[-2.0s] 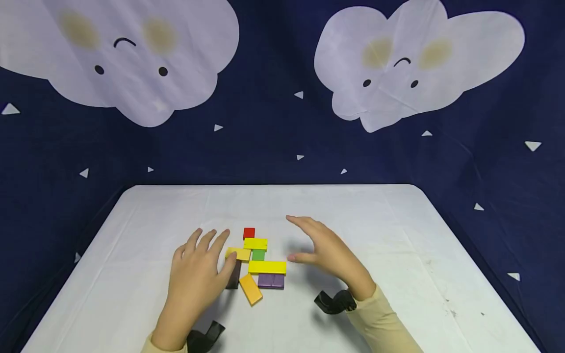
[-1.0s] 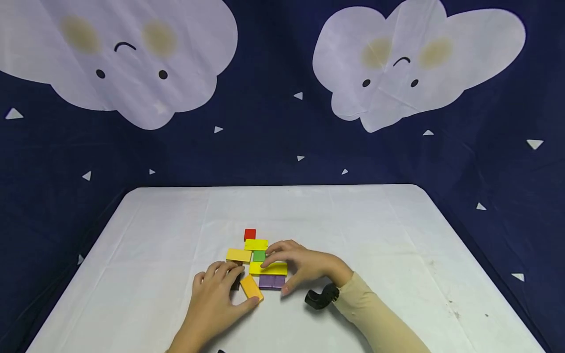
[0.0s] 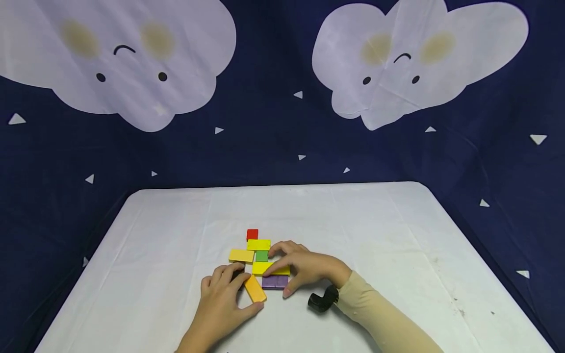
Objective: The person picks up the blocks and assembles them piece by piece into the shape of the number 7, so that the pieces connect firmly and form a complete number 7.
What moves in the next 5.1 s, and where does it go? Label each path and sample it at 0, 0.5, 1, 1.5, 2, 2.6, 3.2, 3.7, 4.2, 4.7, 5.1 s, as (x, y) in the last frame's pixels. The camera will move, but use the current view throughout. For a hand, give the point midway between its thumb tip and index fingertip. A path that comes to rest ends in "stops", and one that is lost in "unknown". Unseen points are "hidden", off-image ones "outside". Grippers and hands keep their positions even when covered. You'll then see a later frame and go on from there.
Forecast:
purple block: (275, 282) (277, 287) (280, 290) (281, 294) (290, 284) (313, 271) (332, 276) (332, 284) stops
right hand: (273, 288) (276, 294) (279, 295) (280, 297) (289, 286) (311, 273) (329, 278) (330, 288) (331, 288) (334, 289) (334, 291)

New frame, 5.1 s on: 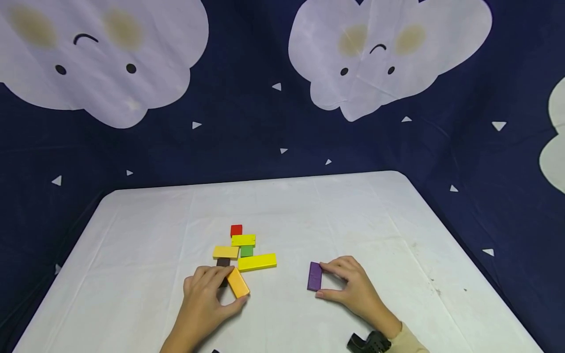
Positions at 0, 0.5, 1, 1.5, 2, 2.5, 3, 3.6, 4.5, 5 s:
orange block: (237, 283) (238, 283) (240, 272) (259, 253) (281, 242) (294, 240) (305, 245) (311, 249) (318, 250) (319, 252)
left hand: (241, 284) (240, 284) (242, 273) (262, 256) (283, 245) (297, 243) (307, 245) (314, 248) (320, 250) (321, 251)

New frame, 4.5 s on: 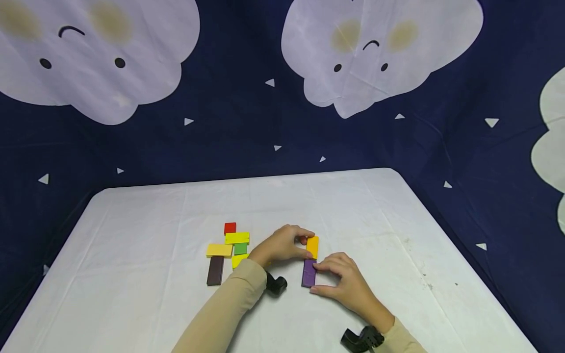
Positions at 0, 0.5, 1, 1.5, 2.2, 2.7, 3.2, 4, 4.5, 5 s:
left hand: (315, 247) (315, 248) (314, 247) (313, 248) (312, 248) (312, 248) (311, 247) (255, 238) (225, 252) (220, 268)

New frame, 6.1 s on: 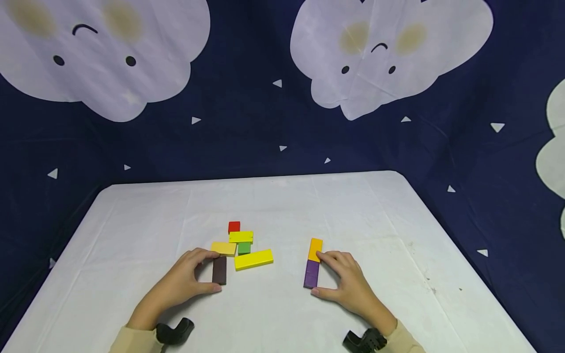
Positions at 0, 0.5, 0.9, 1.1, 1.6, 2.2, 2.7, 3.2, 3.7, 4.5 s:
dark brown block: (219, 271) (219, 272) (219, 273) (221, 271) (233, 257) (261, 241) (280, 232) (294, 228) (304, 226) (311, 226)
left hand: (221, 272) (221, 273) (222, 274) (223, 273) (235, 260) (262, 242) (282, 232) (296, 227) (306, 225) (313, 225)

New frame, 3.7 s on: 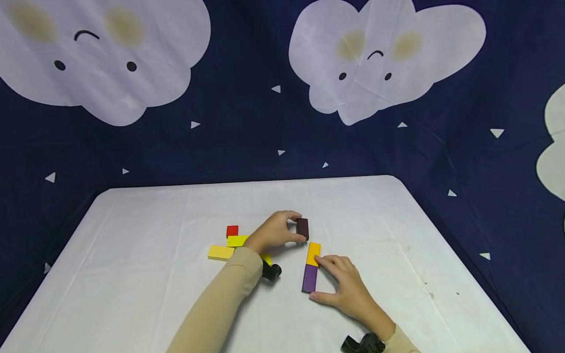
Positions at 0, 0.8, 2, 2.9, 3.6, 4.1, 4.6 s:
dark brown block: (303, 229) (309, 230) (315, 233) stops
left hand: (304, 229) (312, 229) (317, 231) (318, 231) (318, 230) (316, 230) (310, 230)

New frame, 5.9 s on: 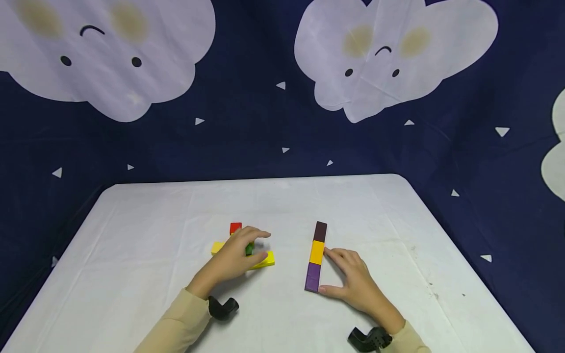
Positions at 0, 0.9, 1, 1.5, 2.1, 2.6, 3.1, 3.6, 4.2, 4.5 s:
left hand: (268, 245) (252, 258) (251, 258) (249, 260) (249, 262) (250, 260) (249, 261) (250, 265) (254, 264) (257, 266)
right hand: (322, 269) (321, 256) (321, 255) (320, 252) (318, 252) (318, 254) (317, 256) stops

